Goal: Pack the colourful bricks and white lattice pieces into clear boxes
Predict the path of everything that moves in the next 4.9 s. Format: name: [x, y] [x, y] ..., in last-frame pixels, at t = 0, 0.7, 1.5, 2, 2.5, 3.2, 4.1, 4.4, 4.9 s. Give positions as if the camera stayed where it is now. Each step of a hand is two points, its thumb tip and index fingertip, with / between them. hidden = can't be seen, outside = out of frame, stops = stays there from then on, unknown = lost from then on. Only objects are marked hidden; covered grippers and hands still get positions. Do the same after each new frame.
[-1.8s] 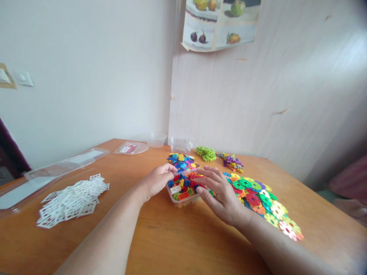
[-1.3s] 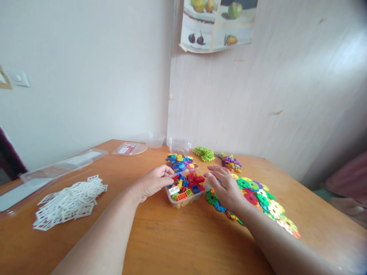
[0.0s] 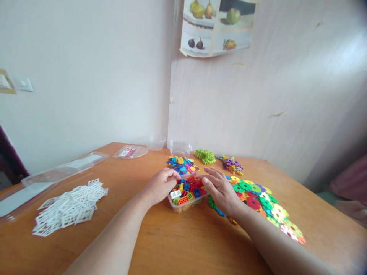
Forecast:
small blue brick: [197, 192] [197, 192] [197, 192] [197, 192] [197, 192] [197, 192] [201, 186] [197, 193] [199, 194]
left hand: [178, 180]/[180, 181] [180, 181]/[183, 181] [182, 183]/[184, 181] [182, 185]/[187, 185] [182, 187]/[187, 187] [187, 190]/[188, 178] [185, 185]/[183, 177] stops
right hand: [204, 181]/[197, 177] [204, 187]/[196, 186] [203, 189]/[196, 189] [201, 190]/[193, 187] [204, 186]/[196, 184] [202, 194]/[196, 192] [205, 187]/[203, 187] [201, 190]/[199, 195] [203, 191]/[198, 191]

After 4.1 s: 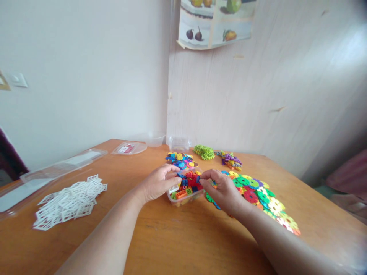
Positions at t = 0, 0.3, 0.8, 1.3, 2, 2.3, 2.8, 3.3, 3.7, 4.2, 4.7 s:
small blue brick: [198, 180] [194, 187] [189, 192] stops
left hand: [183, 180]/[182, 173] [183, 180]/[182, 173] [183, 179]/[182, 173] [178, 170]/[181, 171] [178, 176]/[179, 176] [179, 177]/[181, 176] [182, 179]/[184, 176] [181, 179]/[180, 171] [173, 170]/[173, 176] [167, 172]/[167, 174] [177, 183]/[174, 176]
right hand: [203, 181]/[201, 182] [199, 185]/[197, 189] [201, 186]/[195, 186] [190, 204]/[181, 187] [204, 180]/[196, 171] [204, 180]/[196, 174] [198, 191]/[189, 179] [207, 179]/[200, 171] [208, 178]/[202, 175] stops

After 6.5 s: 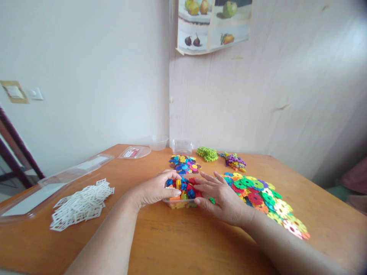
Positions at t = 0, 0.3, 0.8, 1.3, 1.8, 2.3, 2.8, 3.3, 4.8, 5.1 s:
left hand: [180, 192]/[182, 181] [179, 193]/[180, 182] [180, 187]/[183, 185] [175, 184]/[180, 177] [178, 182]/[183, 180] [180, 181]/[183, 180] [183, 185]/[183, 179] [183, 185]/[183, 179] [181, 182]/[183, 179] [180, 178]/[183, 178]
right hand: [198, 202]/[190, 186] [194, 208]/[187, 186] [198, 199]/[194, 189] [195, 204]/[190, 189] [200, 191]/[195, 178] [206, 183]/[200, 184] [201, 190]/[202, 170] [195, 199]/[188, 180] [197, 197]/[190, 182] [191, 208]/[185, 184]

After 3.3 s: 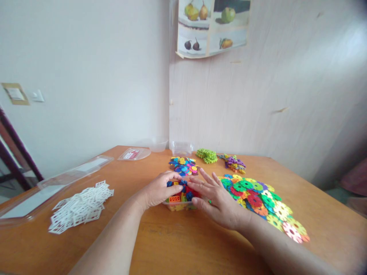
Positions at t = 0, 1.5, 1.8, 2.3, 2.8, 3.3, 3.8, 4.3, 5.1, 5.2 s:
left hand: [182, 188]/[183, 181] [181, 185]/[183, 181] [179, 180]/[183, 181] [175, 174]/[180, 175] [173, 189]/[175, 177] [173, 186]/[176, 181] [168, 177]/[170, 173] [153, 167]/[154, 166] [93, 173]/[94, 173] [83, 176]/[83, 175]
right hand: [195, 201]/[188, 183] [197, 200]/[190, 185] [190, 211]/[185, 187] [184, 225]/[177, 195] [193, 204]/[187, 183] [191, 207]/[185, 188] [186, 236]/[188, 240] [177, 255]/[186, 254] [177, 251]/[186, 254] [176, 251]/[186, 255]

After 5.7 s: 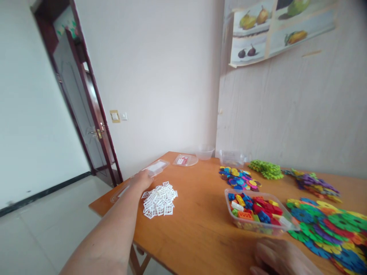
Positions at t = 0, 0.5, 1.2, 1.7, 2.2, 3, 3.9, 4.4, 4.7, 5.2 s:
clear rectangular box lid: hidden hidden [197, 163] [249, 197] [256, 196] [247, 202] stops
left hand: [154, 180]/[151, 177] [154, 176]/[151, 178] [191, 153]/[191, 150] [250, 176]/[248, 176] [235, 171]/[230, 171] [232, 192]/[228, 192] [232, 200]/[228, 188] [231, 200]/[228, 189] [232, 200]/[229, 189] [235, 200]/[229, 189]

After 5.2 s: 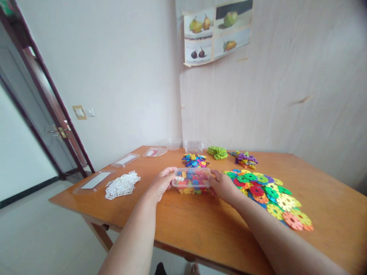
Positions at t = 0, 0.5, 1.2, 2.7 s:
clear box of colourful bricks: [192, 184] [192, 183] [193, 176] [197, 176]
clear rectangular box lid: [192, 177] [193, 177] [193, 171] [197, 169]
left hand: [178, 176]/[179, 170] [176, 176]/[175, 181] [175, 169]/[174, 171] [173, 166]/[176, 171]
right hand: [208, 176]/[206, 175] [208, 177]/[207, 183] [211, 172]/[207, 173] [215, 166]/[209, 171]

